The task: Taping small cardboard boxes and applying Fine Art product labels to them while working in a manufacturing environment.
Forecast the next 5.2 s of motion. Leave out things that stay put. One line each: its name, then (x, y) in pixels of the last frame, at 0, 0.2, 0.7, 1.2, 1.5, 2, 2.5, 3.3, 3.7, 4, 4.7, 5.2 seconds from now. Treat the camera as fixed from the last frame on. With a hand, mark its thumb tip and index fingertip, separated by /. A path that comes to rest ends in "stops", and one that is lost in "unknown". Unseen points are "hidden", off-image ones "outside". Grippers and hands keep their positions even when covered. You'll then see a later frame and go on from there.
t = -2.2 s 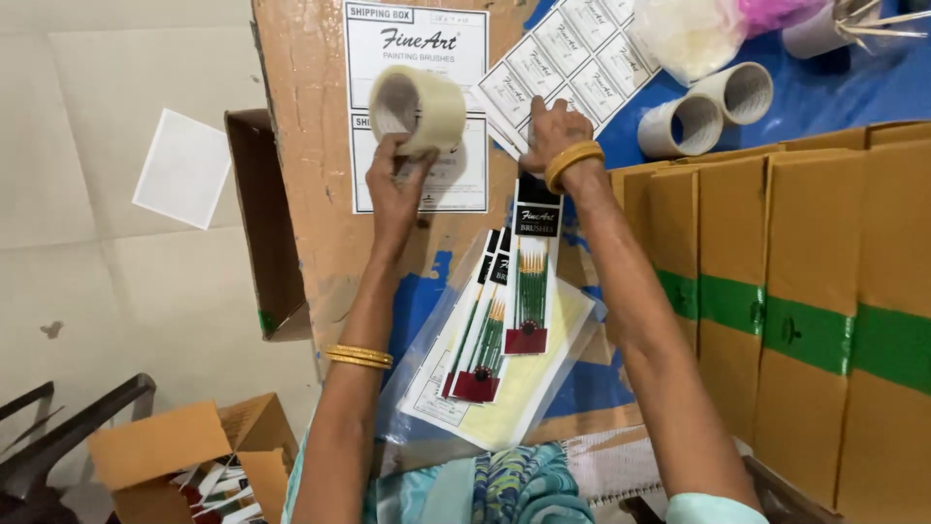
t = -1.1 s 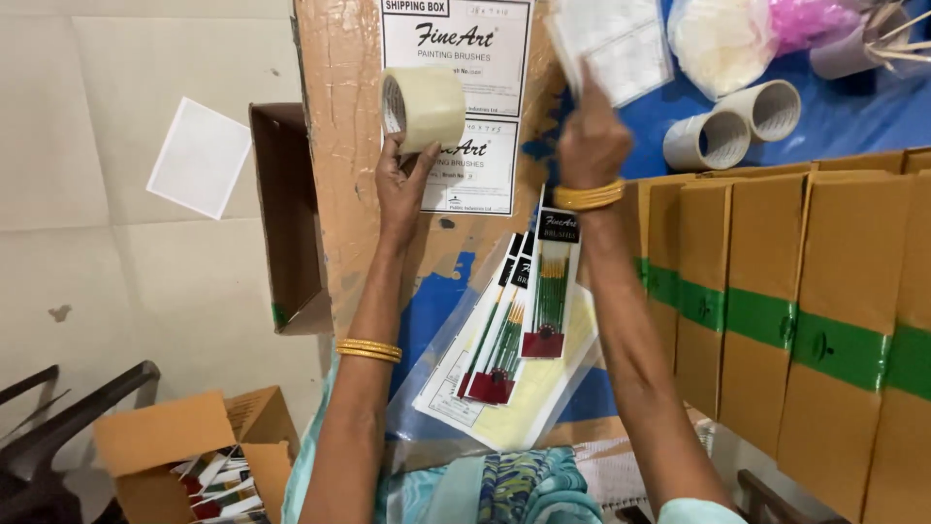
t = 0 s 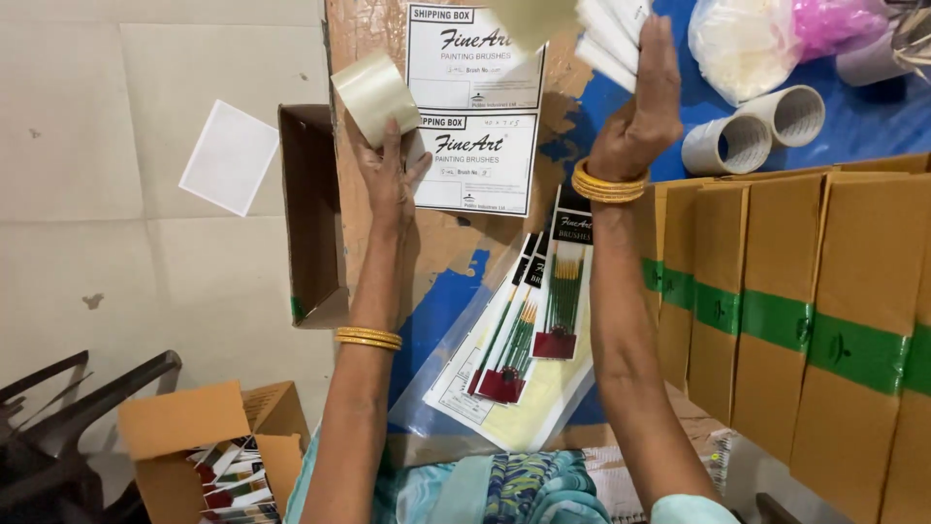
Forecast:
clear tape roll: (375, 98) (375, 95) (399, 82) (407, 108) hidden hidden hidden hidden hidden hidden hidden hidden
stack of white label sheets: (611, 36) (505, 66) (462, 107) (476, 164) (476, 164) (476, 164) (476, 164) (476, 164) (476, 164) hidden hidden hidden
paintbrush packs: (538, 306) (538, 306) (538, 306) (538, 306) (546, 258) (546, 245) (468, 186) (439, 225) (404, 246) hidden hidden hidden
clear plastic bag of label sheets: (506, 364) (506, 364) (506, 364) (506, 364) (506, 364) (506, 364) (506, 364) (506, 364) (506, 364) (474, 349) (492, 383) (533, 401)
left hand: (393, 123)/(352, 103) (391, 120)/(353, 103) (420, 127)/(400, 115) (437, 179)/(418, 137) outside/(734, 517) (537, 276)/(500, 235) (452, 229)/(428, 195) (444, 236)/(379, 203) (397, 361)/(352, 350) (404, 403)/(334, 412) (521, 447)/(527, 453) (532, 512)/(516, 475)
right hand: (641, 86)/(640, 31) (522, 139)/(511, 114) (460, 214)/(446, 180) (568, 254)/(583, 230) (529, 299)/(544, 266) (546, 306)/(544, 278) (598, 329)/(613, 296) (698, 448)/(676, 414) (716, 459)/(694, 439) (678, 498)/(648, 453) outside outside

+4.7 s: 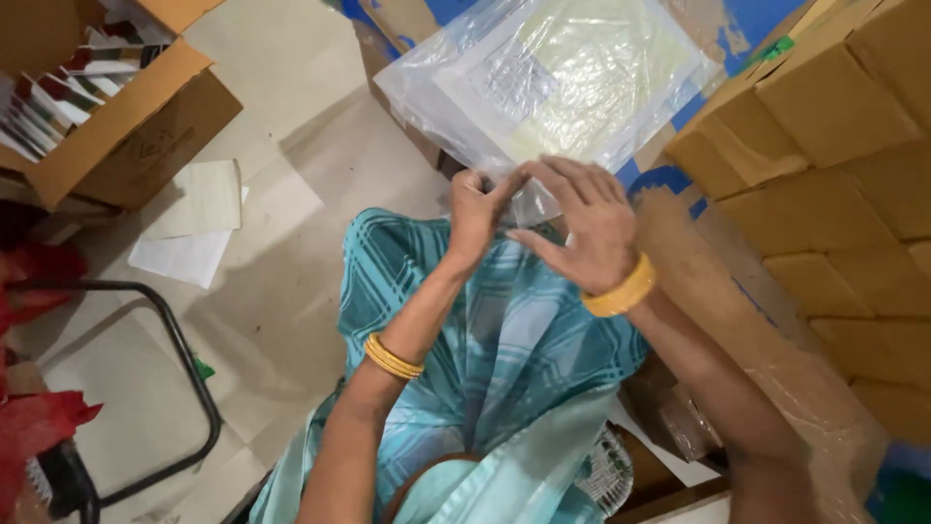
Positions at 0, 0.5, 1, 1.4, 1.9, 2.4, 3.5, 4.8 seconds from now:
clear plastic bag of label sheets: (550, 87) (577, 117) (593, 118) (599, 103) (594, 76) (656, 59) (606, 92) (606, 92)
yellow label backing sheet: (567, 80) (567, 80) (567, 80) (615, 91) (603, 58) (563, 130) (697, 301) (652, 319)
green tape roll: hidden hidden hidden hidden hidden outside outside (724, 235)
left hand: (526, 171)/(518, 193) (492, 234)/(500, 195) (549, 258)/(556, 276) (562, 239)/(573, 257) (573, 217)/(582, 229) (547, 151)/(541, 116) (599, 278)/(614, 243) (592, 269)/(595, 212)
right hand: (525, 224)/(542, 164) (491, 245)/(480, 203) (555, 216)/(593, 163) (562, 202)/(583, 164) (579, 140)/(580, 124) (567, 248)/(567, 233) (809, 431)/(792, 395) (669, 276)/(677, 258)

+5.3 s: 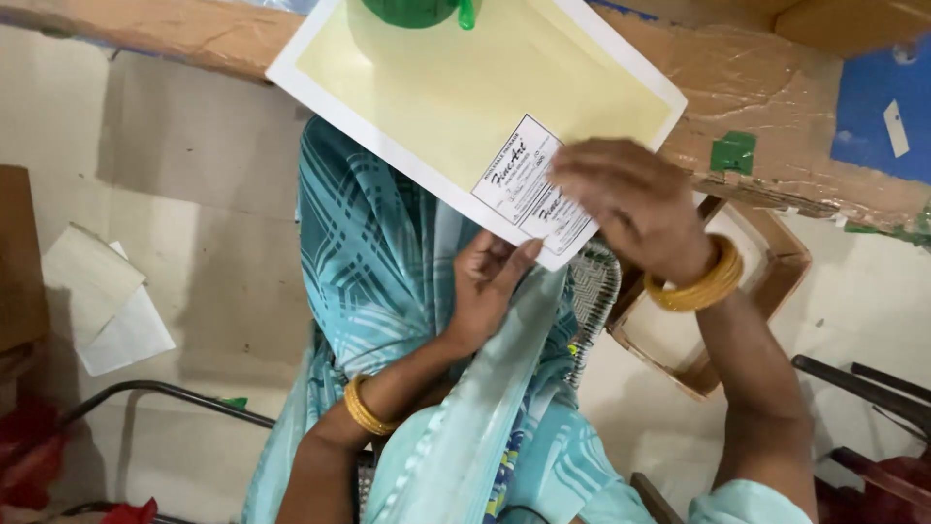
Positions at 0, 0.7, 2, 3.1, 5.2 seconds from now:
yellow label backing sheet: (480, 102) (479, 87) (469, 86) (494, 140) (494, 140)
white Fine Art label: (564, 223) (551, 199) (540, 201) outside hidden
left hand: (534, 252)/(533, 234) (506, 248)/(506, 232) (508, 234)/(505, 227) (520, 59)/outside unknown
right hand: (569, 189)/(556, 169) (530, 232)/(512, 203) (514, 232)/(510, 191) (507, 92)/(519, 69) unknown

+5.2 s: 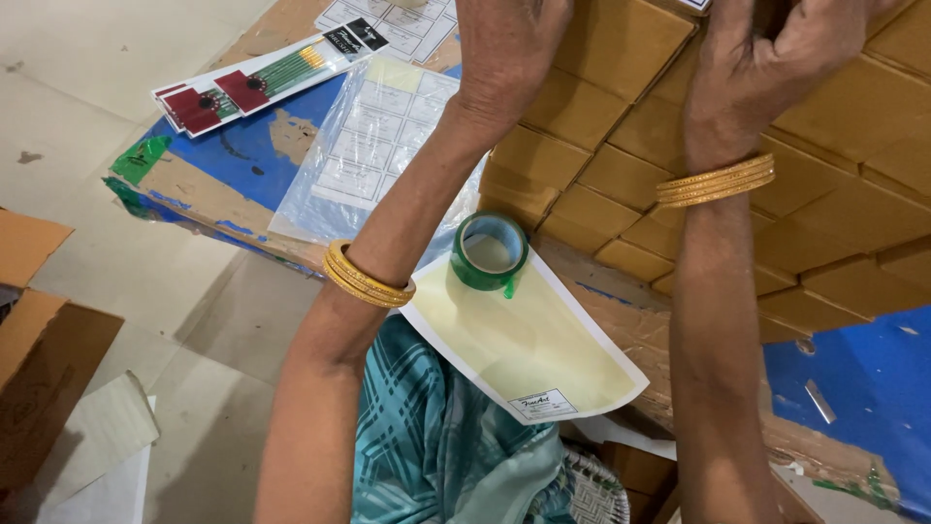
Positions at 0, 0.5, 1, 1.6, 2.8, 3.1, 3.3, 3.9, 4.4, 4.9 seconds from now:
yellow label backing sheet: (516, 335) (516, 335) (516, 335) (521, 316) (505, 309) (502, 304) (489, 307) (475, 345) stops
white Fine Art label: (543, 405) (543, 405) hidden hidden (531, 381) (527, 374) (554, 351) (540, 285) (567, 186) (587, 69)

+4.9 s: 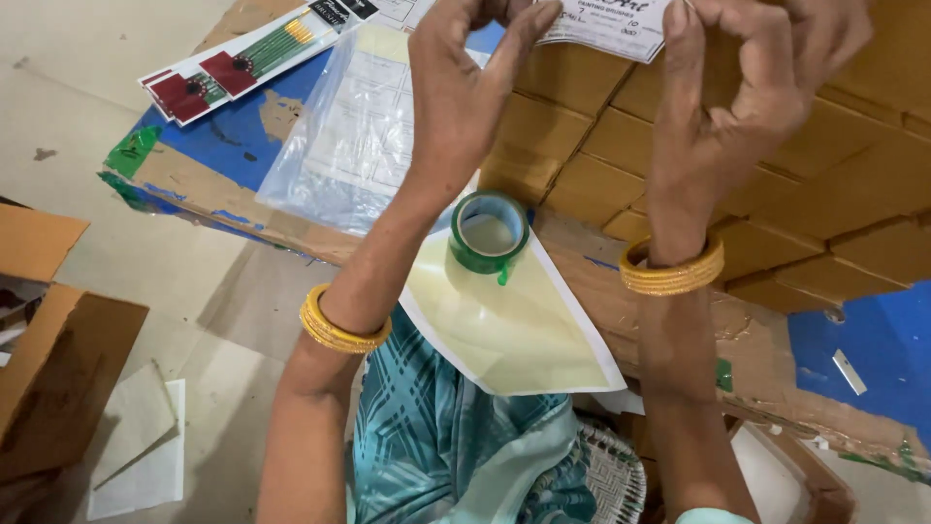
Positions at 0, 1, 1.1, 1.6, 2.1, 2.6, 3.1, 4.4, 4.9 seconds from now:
clear plastic bag of label sheets: (356, 138) (356, 138) (356, 138) (356, 138) (356, 138) (356, 138) (356, 138) (371, 151) (356, 143)
yellow label backing sheet: (509, 320) (509, 320) (509, 320) (509, 320) (509, 320) (392, 308) (272, 359) (86, 350) (86, 350)
green tape roll: (489, 231) (489, 231) (489, 231) (489, 231) (489, 231) (533, 215) (554, 226) (491, 237) (491, 237)
left hand: (543, 12)/(521, 25) outside outside outside unknown
right hand: (675, 1)/(695, 21) outside outside (686, 45)/outside (604, 185)/(617, 136) (527, 255)/(533, 232) (543, 263)/(560, 247) (419, 270)/(396, 249) (372, 212)/(357, 170)

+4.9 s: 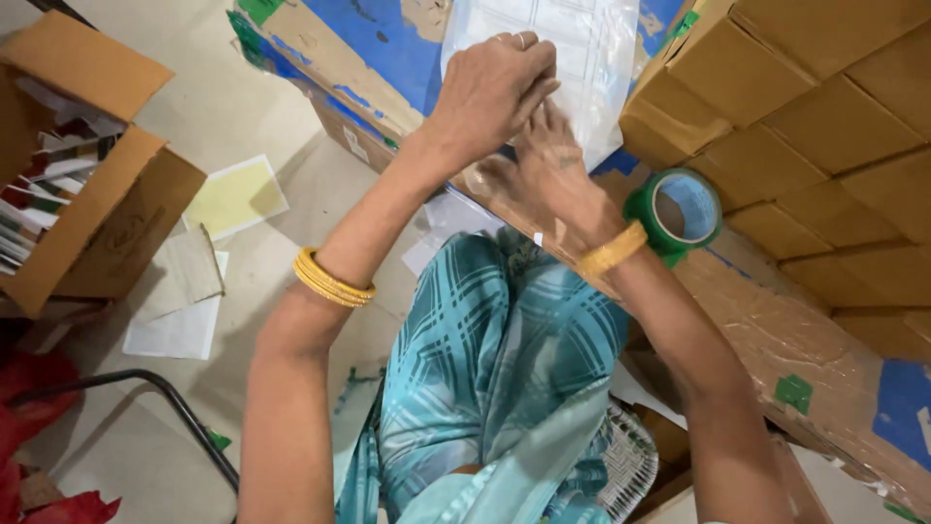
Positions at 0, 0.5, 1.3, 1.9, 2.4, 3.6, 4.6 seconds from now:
clear plastic bag of label sheets: (560, 65) (565, 53) (614, 114) stops
green tape roll: (673, 213) (673, 213) (673, 213) (689, 215) (686, 235) (572, 101) (572, 101)
sheet of Fine Art labels: (567, 58) (564, 41) (498, 232) (532, 278) (543, 176) (535, 176) (529, 186)
left hand: (553, 78)/(538, 68) (545, 78)/(532, 69) (501, 238)/(502, 209) (495, 295)/(499, 272) (501, 175)/(494, 130) (487, 273)/(492, 264) (497, 269)/(503, 256)
right hand: (507, 145)/(512, 95) (539, 125)/(536, 121) (527, 334)/(497, 303) (665, 251)/(707, 215) (668, 272)/(686, 254) (523, 253)/(514, 229) (518, 264)/(513, 248)

